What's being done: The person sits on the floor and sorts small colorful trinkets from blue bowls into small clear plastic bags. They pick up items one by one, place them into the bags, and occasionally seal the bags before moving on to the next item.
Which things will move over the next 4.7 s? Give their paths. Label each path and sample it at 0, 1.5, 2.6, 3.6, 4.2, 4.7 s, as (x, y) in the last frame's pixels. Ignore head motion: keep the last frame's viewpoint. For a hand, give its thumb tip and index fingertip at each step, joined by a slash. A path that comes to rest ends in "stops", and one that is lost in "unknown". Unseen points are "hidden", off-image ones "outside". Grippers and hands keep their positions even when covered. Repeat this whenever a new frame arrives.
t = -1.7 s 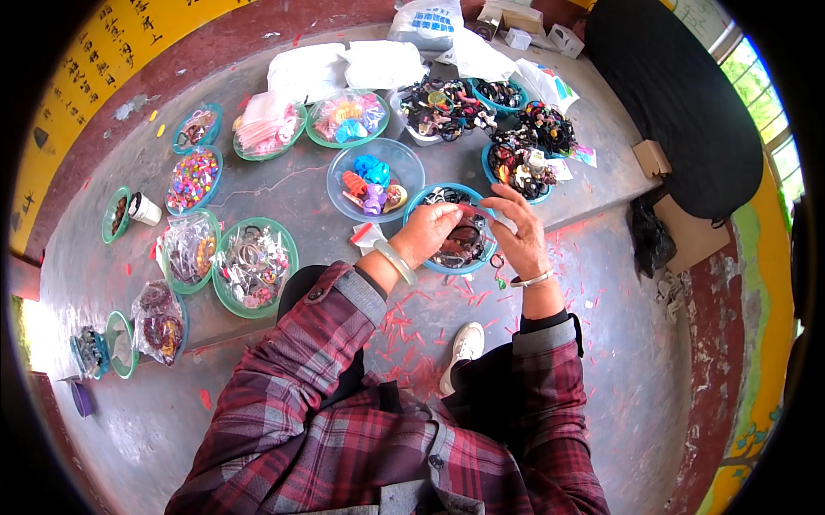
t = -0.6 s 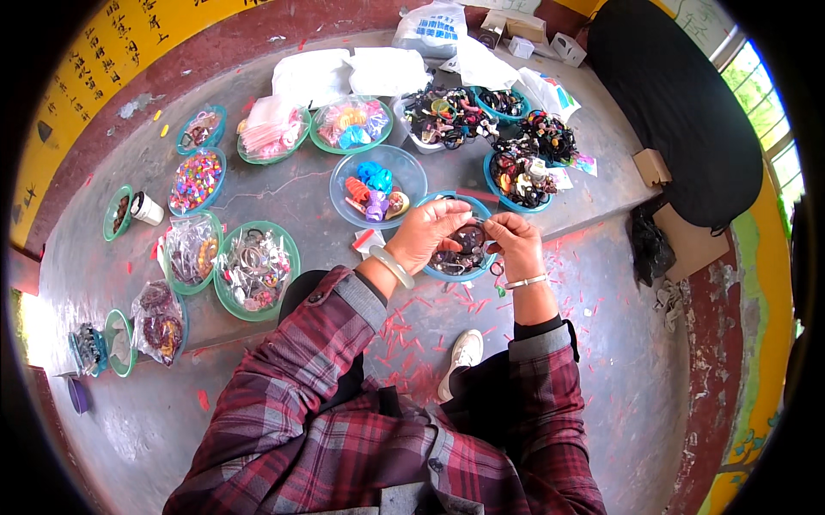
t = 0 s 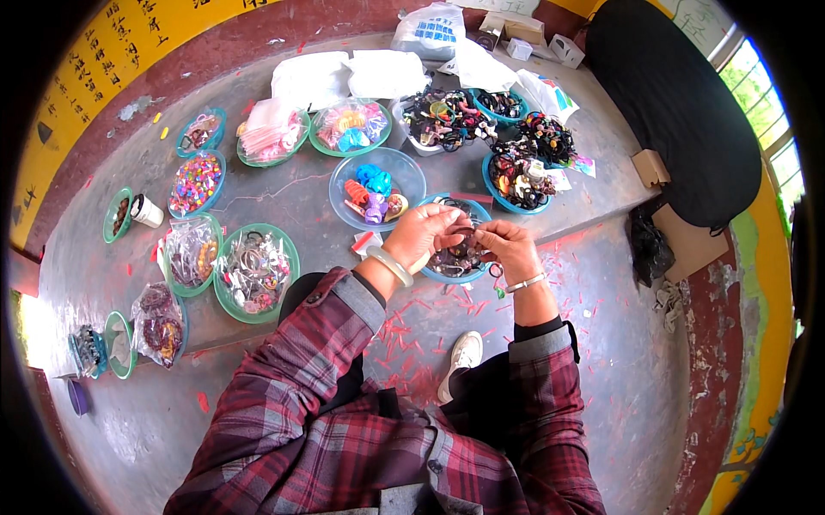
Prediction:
small clear bag with black hair tie: (465, 239) (472, 236) (460, 250) (453, 256) (460, 251) (472, 250)
left hand: (453, 211)/(464, 214) (454, 218)/(466, 220) (455, 255)/(462, 258) (451, 256)/(457, 262) (455, 256)/(464, 256) (463, 238)/(472, 243)
right hand: (481, 230)/(476, 231) (493, 228)/(493, 226) (470, 252)/(471, 252) (463, 255)/(465, 255) (469, 251)/(472, 252) (501, 237)/(496, 228)

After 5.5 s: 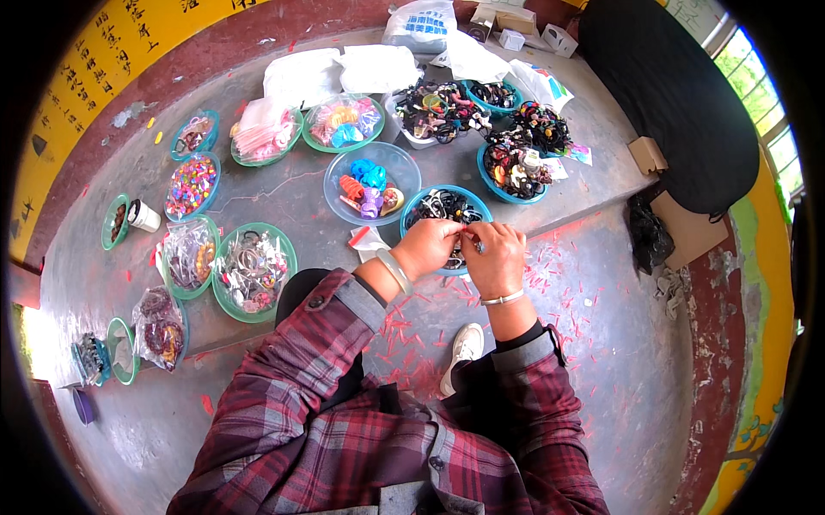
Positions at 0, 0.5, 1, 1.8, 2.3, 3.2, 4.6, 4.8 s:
red adhesive backing strip: hidden hidden (467, 229) (469, 232) (498, 226) (548, 261) (576, 250) hidden
left hand: (461, 237)/(469, 229) (457, 245)/(461, 243) (462, 237)/(467, 233) (463, 237)/(467, 233) (451, 213)/(460, 219) stops
right hand: (470, 237)/(473, 231) (467, 239)/(472, 241) (475, 231)/(472, 227) (479, 235)/(477, 233) (520, 225)/(517, 223) (553, 264)/(557, 260) (571, 244)/(570, 238) (533, 235)/(528, 227)

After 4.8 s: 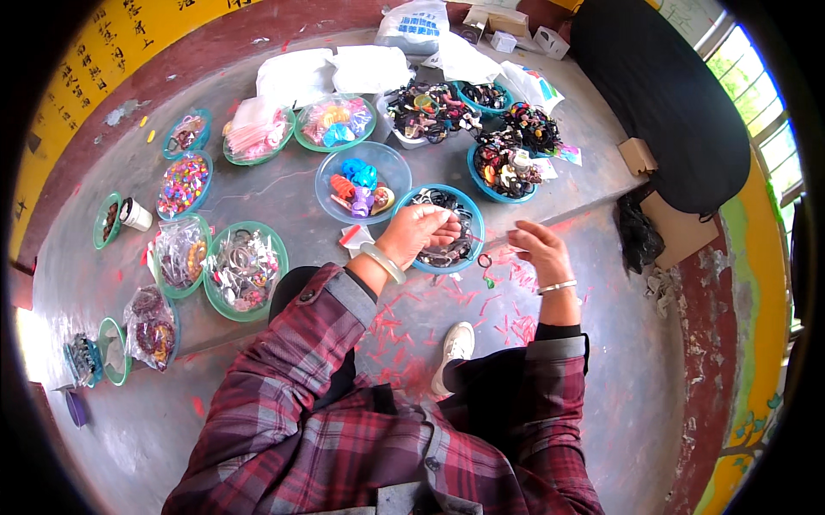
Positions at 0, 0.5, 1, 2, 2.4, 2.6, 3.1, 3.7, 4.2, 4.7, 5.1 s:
small clear bag with black hair tie: (456, 236) (462, 240) (462, 242) (461, 247) (461, 243) (459, 246) (462, 248) (457, 250) (462, 247) (464, 248) (428, 212)
left hand: (445, 213)/(454, 221) (451, 213)/(460, 218) (452, 222)/(459, 222) (453, 224)/(459, 226) (450, 220)/(457, 225) (453, 225)/(460, 231) (453, 224)/(462, 234) (459, 236)/(460, 237) (453, 227)/(454, 232) (450, 222)/(455, 232) (409, 216)/(416, 222)
right hand: (523, 233)/(519, 225) (473, 233)/(473, 231) (479, 232)/(475, 223) (483, 231)/(476, 226) (494, 222)/(483, 215) (474, 231)/(471, 229) (474, 238)/(473, 237) (474, 240)/(473, 240) (481, 234)/(479, 234) (492, 221)/(485, 225) (494, 216)/(484, 216)

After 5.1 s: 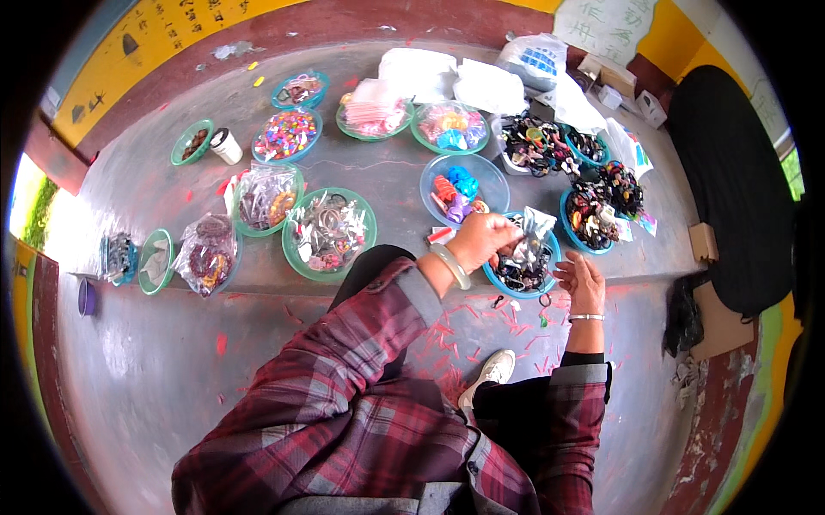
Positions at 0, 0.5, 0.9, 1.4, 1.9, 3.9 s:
small clear bag with black hair tie: (532, 234) (311, 236) (312, 226) hidden hidden hidden
black hair tie with green charm: (544, 304) (544, 304) (544, 304) (544, 304) (544, 304) (557, 314)
left hand: (517, 232)/(519, 240) (304, 229)/(309, 230) (297, 229)/(296, 229) (486, 241)/(493, 241) (508, 250)/(510, 250) (502, 245)/(503, 246)
right hand: (580, 257)/(570, 254) (563, 266)/(555, 268) (599, 270)/(591, 270) (554, 320)/(557, 320) (475, 316)/(485, 301) (550, 312)/(550, 314)

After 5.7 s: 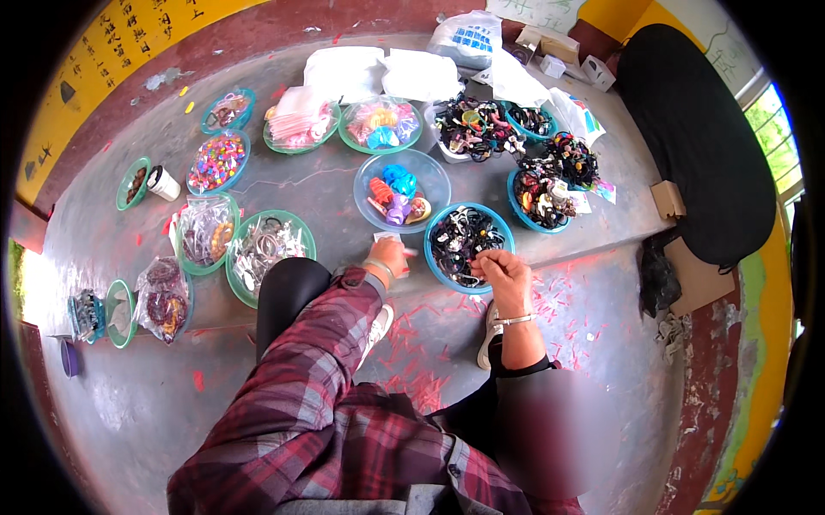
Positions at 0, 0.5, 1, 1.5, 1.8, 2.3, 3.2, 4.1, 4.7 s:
stack of clear bags with red strips: (392, 247) (466, 268) (465, 264) (464, 264) (462, 266) (464, 268) (465, 278) stops
left hand: (401, 251)/(402, 249) (461, 249)/(470, 247) (465, 254)/(471, 247) (465, 256)/(471, 247) (466, 258)/(472, 248) (466, 255)/(473, 249) (473, 272)/(477, 270) (470, 277)/(472, 273) (469, 268)/(477, 266)
right hand: (485, 259)/(478, 258) (481, 274)/(481, 262) (475, 258)/(478, 257) (477, 251)/(482, 253) (482, 251)/(482, 253) (494, 252)/(496, 248) (484, 265)/(487, 264) (476, 270)/(480, 263) (487, 261)/(488, 257)

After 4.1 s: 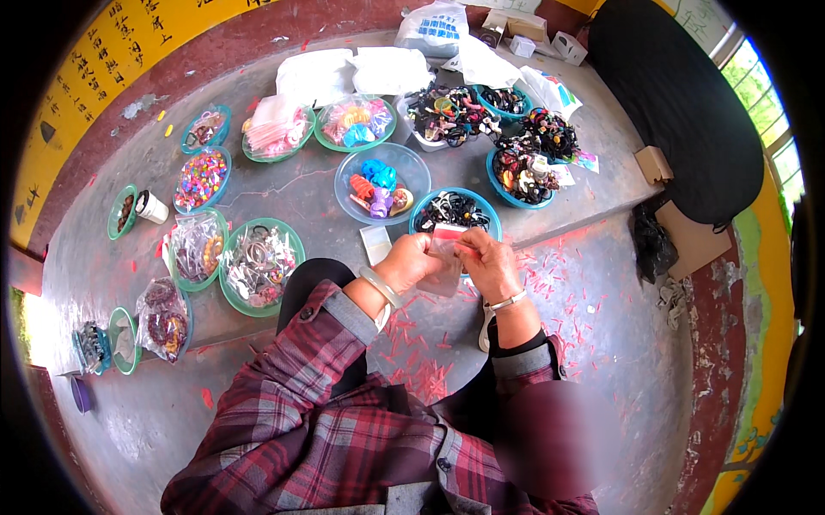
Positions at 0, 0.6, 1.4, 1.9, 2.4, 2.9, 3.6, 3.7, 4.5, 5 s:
stack of clear bags with red strips: (443, 260) (447, 262) (413, 251) (378, 247) (378, 240) stops
single clear bag with red strip: hidden (455, 244) (477, 236) (472, 234) (476, 244) (476, 234) (461, 226) (462, 227) (456, 231) (457, 234)
left hand: (453, 259)/(455, 255) (451, 250)/(460, 247) (410, 249)/(413, 237) (368, 243)/(367, 233) (466, 266)/(486, 227) (454, 223)/(462, 212) (454, 226)/(459, 226) (459, 229)/(461, 228) (457, 231)/(457, 233) (456, 235)/(453, 233)
right hand: (459, 251)/(463, 244) (469, 241)/(470, 237) (492, 226)/(493, 229) (480, 232)/(472, 239) (490, 230)/(475, 232) (504, 224)/(493, 223) (470, 241)/(466, 237) stops

